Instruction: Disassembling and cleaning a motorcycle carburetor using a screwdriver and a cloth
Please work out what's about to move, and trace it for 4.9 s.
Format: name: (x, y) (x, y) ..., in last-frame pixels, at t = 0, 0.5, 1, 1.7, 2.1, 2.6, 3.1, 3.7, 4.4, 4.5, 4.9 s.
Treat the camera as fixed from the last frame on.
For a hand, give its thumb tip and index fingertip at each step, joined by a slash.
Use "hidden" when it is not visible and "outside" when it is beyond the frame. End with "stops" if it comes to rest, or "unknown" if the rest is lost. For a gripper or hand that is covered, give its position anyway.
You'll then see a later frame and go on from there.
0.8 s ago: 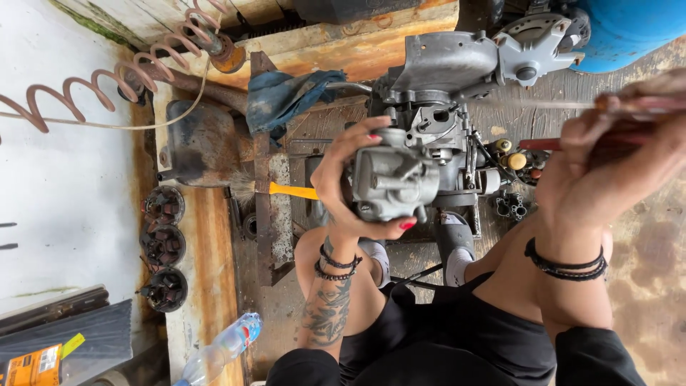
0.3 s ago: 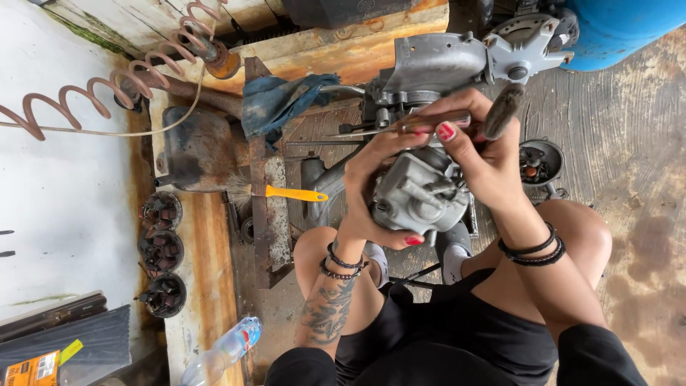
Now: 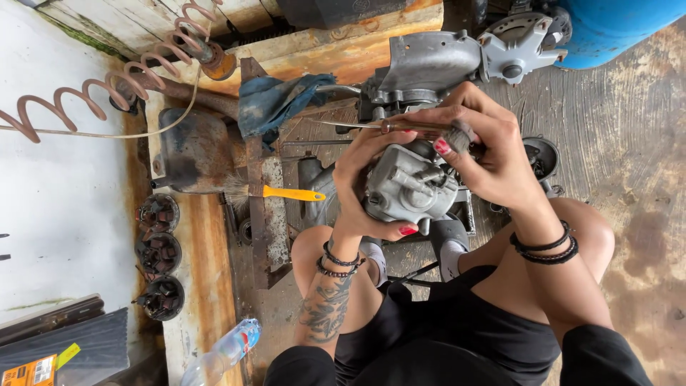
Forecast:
grey metal carburetor: (411, 184) (393, 172) (405, 172) (409, 175) (411, 166) (407, 171) (402, 182) (408, 207) (419, 185) (426, 187) (439, 195)
red-handled screwdriver: (386, 127) (346, 128) (361, 128) (360, 129) (361, 118) (359, 124) (355, 128) (404, 137) (397, 122) (403, 126) (414, 132)
small wire brush with red handle: (461, 139) (478, 171) (498, 167) (479, 184) (486, 164) (479, 180) (504, 166) (491, 202) (507, 190) (515, 170) (521, 180)
left hand: (413, 221)/(409, 137) (416, 204)/(376, 127) (428, 194)/(390, 131) (423, 215)/(397, 135) (427, 192)/(390, 125) (427, 204)/(392, 130) (414, 218)/(386, 137) (393, 244)/(420, 161) (430, 219)/(424, 141) (435, 224)/(428, 143) (441, 232)/(435, 149)
right hand: (438, 136)/(413, 110) (480, 168)/(490, 175) (497, 167)/(507, 166) (480, 186)/(486, 192) (492, 164)/(505, 173) (481, 182)/(491, 187) (506, 170)/(515, 173) (499, 198)/(489, 193) (501, 193)/(519, 185) (508, 173)/(523, 160) (515, 184)/(521, 175)

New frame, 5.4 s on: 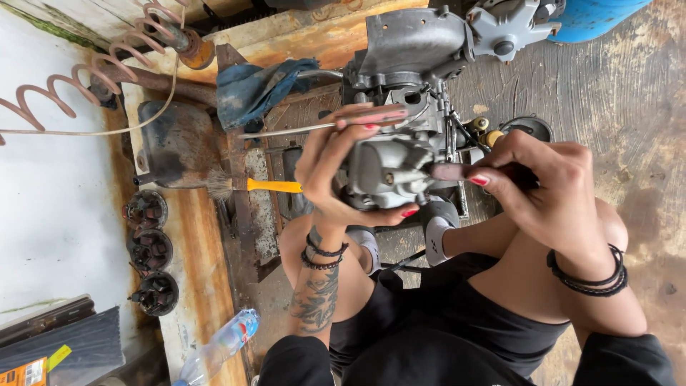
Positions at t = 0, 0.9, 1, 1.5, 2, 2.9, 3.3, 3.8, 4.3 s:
grey metal carburetor: (388, 172) (424, 184) (429, 192) (431, 181) (411, 185) (428, 207) (433, 200) (450, 162) (428, 147)
red-handled screwdriver: (334, 124) (390, 142) (382, 142) (469, 126) (454, 162) (476, 179) (442, 139) (474, 102) (608, 65)
small wire brush with red handle: (472, 173) (523, 82) (518, 76) (544, 70) (514, 143) (520, 145) (505, 151) (562, 98) (612, 127)
left hand: (411, 200)/(367, 128) (453, 216)/(421, 144) (448, 225)/(414, 147) (397, 244)/(458, 123) (361, 186)/(457, 159) (388, 199)/(432, 162) (413, 221)/(454, 155) (433, 180)/(438, 126) (421, 169)/(412, 128)
right hand: (475, 175)/(492, 170) (516, 106)/(498, 84) (527, 91)/(496, 81) (574, 80)/(532, 57) (516, 142)/(518, 135) (517, 149)/(520, 136) (482, 192)/(467, 134) (520, 94)/(494, 109) (657, 70)/(658, 37)

